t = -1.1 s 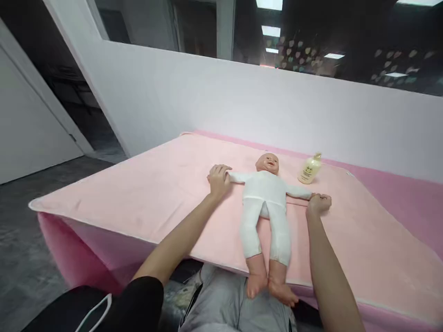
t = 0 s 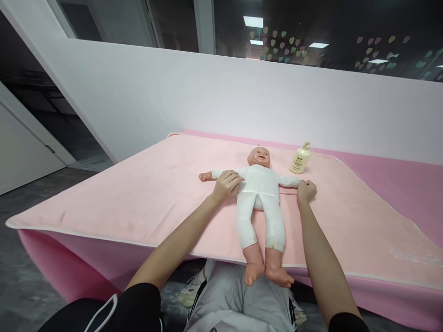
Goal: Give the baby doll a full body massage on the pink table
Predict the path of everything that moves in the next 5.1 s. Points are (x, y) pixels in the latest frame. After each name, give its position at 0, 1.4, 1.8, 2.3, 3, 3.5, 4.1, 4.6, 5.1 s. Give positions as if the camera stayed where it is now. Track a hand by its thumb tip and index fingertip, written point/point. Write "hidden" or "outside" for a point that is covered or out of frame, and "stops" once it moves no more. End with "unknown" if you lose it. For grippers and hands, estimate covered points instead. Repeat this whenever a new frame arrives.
left hand: (239, 181)/(244, 182) (257, 269)/(257, 248) (238, 262)/(243, 259) (246, 197)/(252, 192) (227, 233)/(233, 211) (240, 218)/(246, 197) (246, 206)/(252, 187) (235, 260)/(243, 232) (243, 238)/(245, 212)
right hand: (303, 184)/(304, 188) (293, 176)/(298, 180) (288, 171)/(291, 176) (272, 181)/(266, 172) (284, 177)/(287, 173) (280, 178)/(281, 175) (275, 182)/(268, 172) (282, 179)/(284, 178) unknown

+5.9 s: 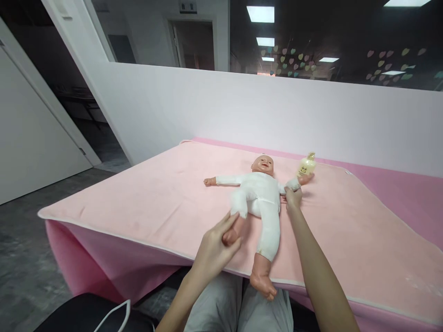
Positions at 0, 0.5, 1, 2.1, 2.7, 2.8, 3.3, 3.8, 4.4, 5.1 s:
left hand: (236, 237)/(238, 212) (245, 224)/(245, 199) (255, 195)/(258, 177) (237, 243)/(238, 214) (234, 185)/(234, 185) (234, 180)/(236, 182) (225, 174)/(230, 172) (248, 179)/(248, 167) (236, 172)/(235, 165) (242, 175)/(242, 169)
right hand: (286, 188)/(288, 185) (283, 188)/(284, 185) (278, 189)/(274, 180) (285, 188)/(290, 186) (301, 181)/(304, 171) (294, 192)/(296, 182) (247, 274)/(259, 250) (293, 254)/(286, 231) (284, 266)/(281, 241) (286, 266)/(285, 242)

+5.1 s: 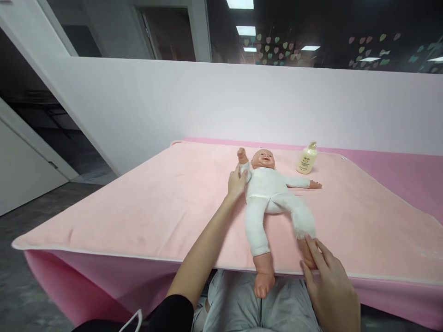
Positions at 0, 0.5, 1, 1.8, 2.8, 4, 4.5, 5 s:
left hand: (246, 171)/(245, 165) (258, 181)/(260, 168) (244, 171)/(244, 167) (245, 171)/(245, 167) (253, 177)/(254, 168) (246, 173)/(246, 168) (227, 176)/(227, 174) (211, 171)/(190, 169)
right hand: (309, 256)/(306, 233) (287, 207)/(281, 189) (302, 262)/(302, 240) (298, 263)/(300, 240) (290, 220)/(286, 202) (299, 248)/(303, 228) unknown

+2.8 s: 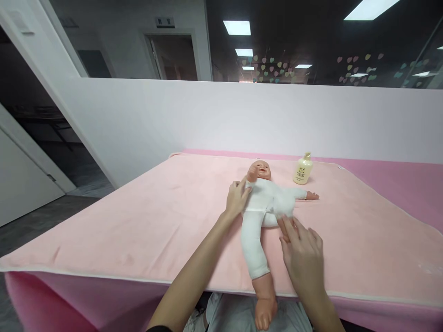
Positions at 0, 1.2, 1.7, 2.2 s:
left hand: (249, 189)/(250, 180) (242, 185)/(243, 180) (223, 188)/(223, 186) (207, 184)/(186, 182)
right hand: (286, 235)/(281, 216) (297, 266)/(299, 244) unknown

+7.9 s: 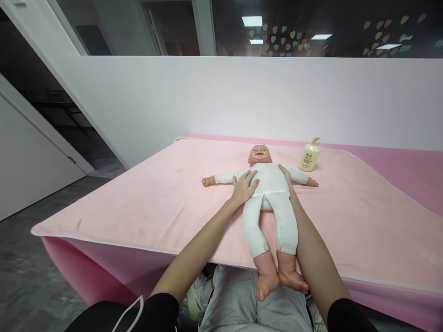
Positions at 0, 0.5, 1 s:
left hand: (258, 179)/(258, 172) (255, 178)/(254, 171) (228, 172)/(226, 171)

